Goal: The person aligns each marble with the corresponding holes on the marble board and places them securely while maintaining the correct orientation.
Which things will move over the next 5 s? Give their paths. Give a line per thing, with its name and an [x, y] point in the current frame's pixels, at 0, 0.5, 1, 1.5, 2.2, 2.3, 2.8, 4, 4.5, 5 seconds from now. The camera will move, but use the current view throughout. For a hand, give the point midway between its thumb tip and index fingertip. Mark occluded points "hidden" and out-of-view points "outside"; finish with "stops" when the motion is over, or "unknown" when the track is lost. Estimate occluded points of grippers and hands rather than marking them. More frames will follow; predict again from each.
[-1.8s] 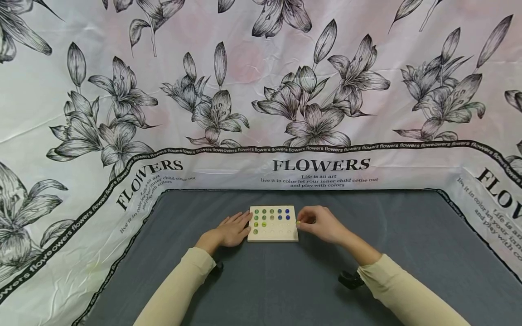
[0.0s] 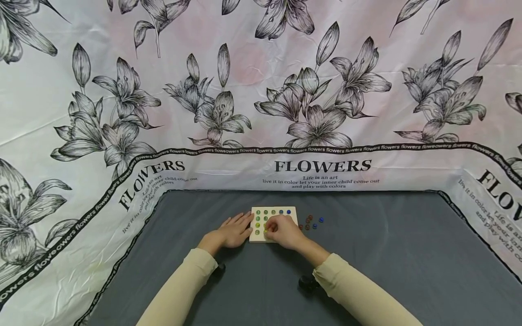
blue glass marble: [321, 220] [321, 220] [321, 220] [321, 220] [321, 219] [321, 219] [321, 218] [320, 219] [318, 219] [311, 216]
right hand: [269, 231] [287, 225] [322, 211] [324, 215] [323, 217] [324, 217] [324, 219] [322, 219] [320, 217] [313, 216]

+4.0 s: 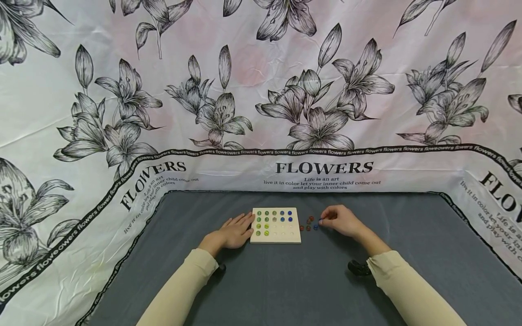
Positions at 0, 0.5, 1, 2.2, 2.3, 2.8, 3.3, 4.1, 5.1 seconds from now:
blue glass marble: [321, 221] [319, 221] [311, 219] [292, 216] [291, 216] [285, 218] [279, 221] [276, 224] [274, 226]
right hand: [323, 221] [321, 219] [314, 218] [295, 218] [294, 218] [287, 219] [281, 222] [278, 225] [278, 225]

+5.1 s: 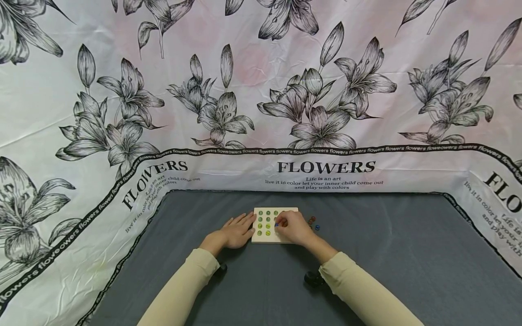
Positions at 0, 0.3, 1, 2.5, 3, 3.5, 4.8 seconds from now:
blue glass marble: [317, 227] [317, 227] [317, 227] [317, 227] [317, 227] [315, 227] [294, 227]
right hand: [279, 225] [279, 225] [285, 230] [319, 226] [319, 226] [319, 227] [297, 227]

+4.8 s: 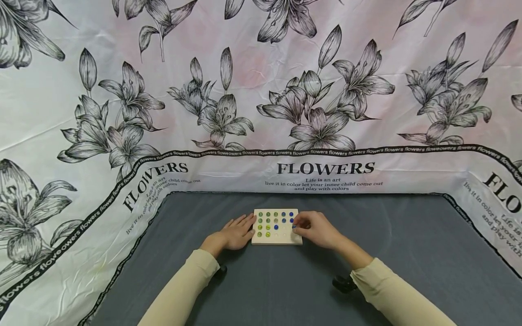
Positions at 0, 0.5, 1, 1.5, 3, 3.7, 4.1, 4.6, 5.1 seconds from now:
blue glass marble: [294, 228] [285, 230] [279, 232] stops
right hand: [297, 228] [288, 230] [281, 233] [280, 233] [300, 229] [318, 219] [317, 215] [315, 219] [316, 221]

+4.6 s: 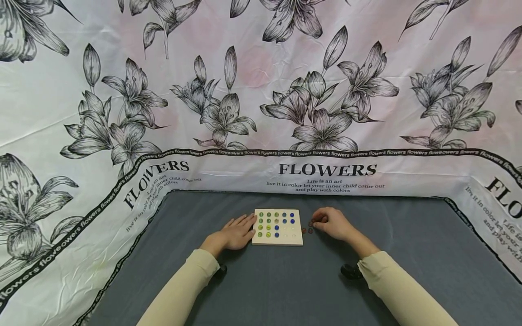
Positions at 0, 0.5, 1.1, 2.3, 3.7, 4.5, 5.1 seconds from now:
red-brown glass marble: [313, 221] [315, 222] [317, 224] [306, 225] [286, 227] stops
right hand: [316, 221] [317, 223] [319, 224] [308, 226] [288, 228] [290, 227] [309, 217]

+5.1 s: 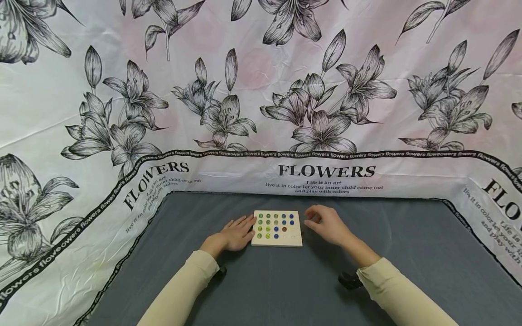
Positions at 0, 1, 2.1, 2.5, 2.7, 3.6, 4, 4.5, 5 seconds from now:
red-brown glass marble: hidden [309, 224] [313, 223] [312, 224] [310, 225] [297, 229] [293, 231] [287, 233] [285, 235]
right hand: [308, 218] [312, 223] [315, 222] [314, 223] [312, 224] [300, 229] [295, 231] [291, 234] [288, 235]

